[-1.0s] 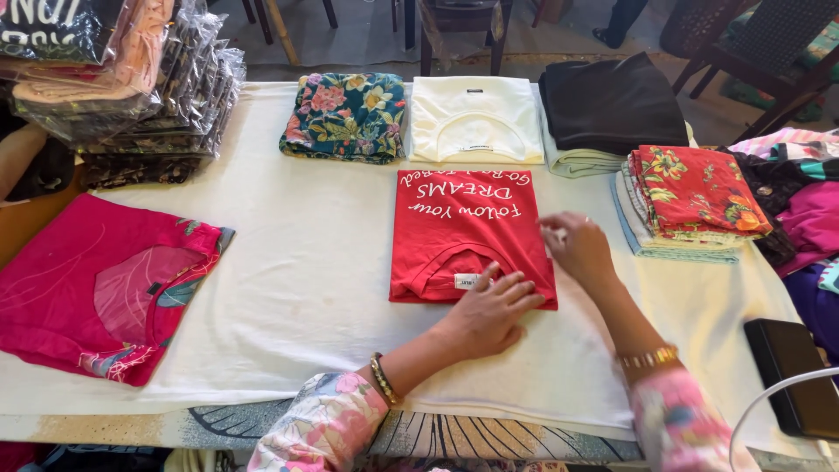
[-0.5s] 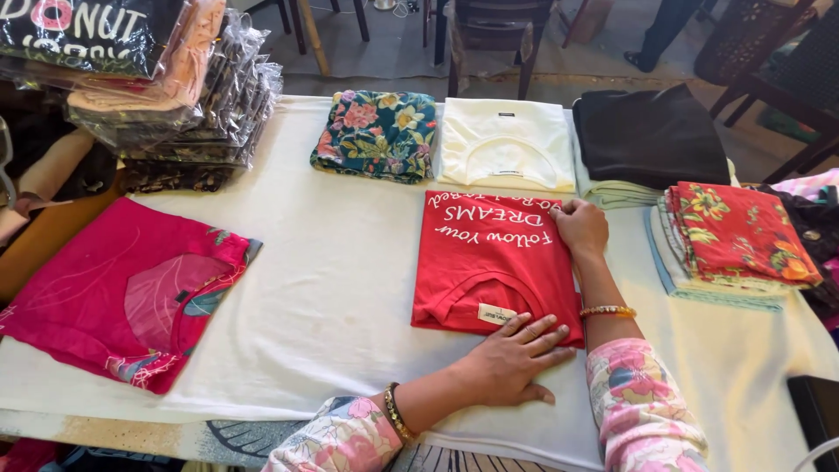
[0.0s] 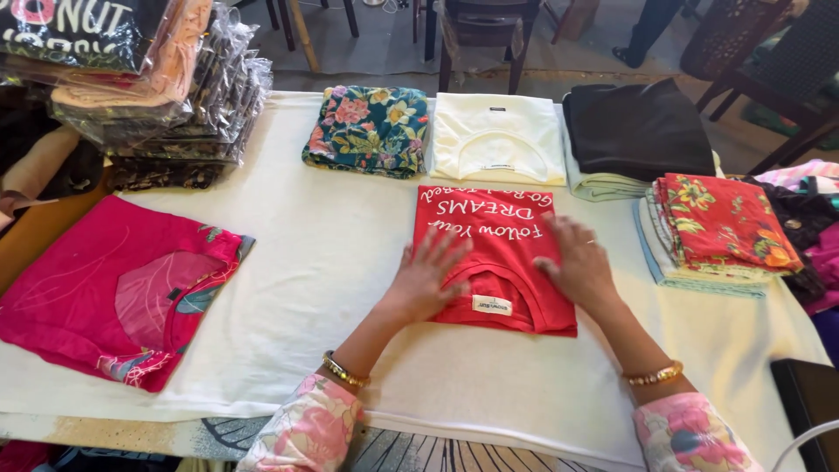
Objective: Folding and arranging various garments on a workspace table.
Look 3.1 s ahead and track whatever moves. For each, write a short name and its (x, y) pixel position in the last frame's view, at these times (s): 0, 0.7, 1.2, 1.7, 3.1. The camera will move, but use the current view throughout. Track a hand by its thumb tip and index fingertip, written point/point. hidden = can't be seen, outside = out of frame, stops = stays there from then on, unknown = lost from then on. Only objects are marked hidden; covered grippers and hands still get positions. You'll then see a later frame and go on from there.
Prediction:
red folded T-shirt with white lettering: (490, 252) (487, 251) (488, 247) (520, 192) (490, 122)
left hand: (466, 273)/(466, 236) (427, 277)/(413, 250) (428, 271)/(421, 231) (438, 168)/(444, 138) (482, 161)/(476, 134)
right hand: (539, 256)/(556, 216) (551, 290)/(564, 260) (557, 282)/(559, 249) (603, 197)/(588, 156) (507, 153)/(522, 133)

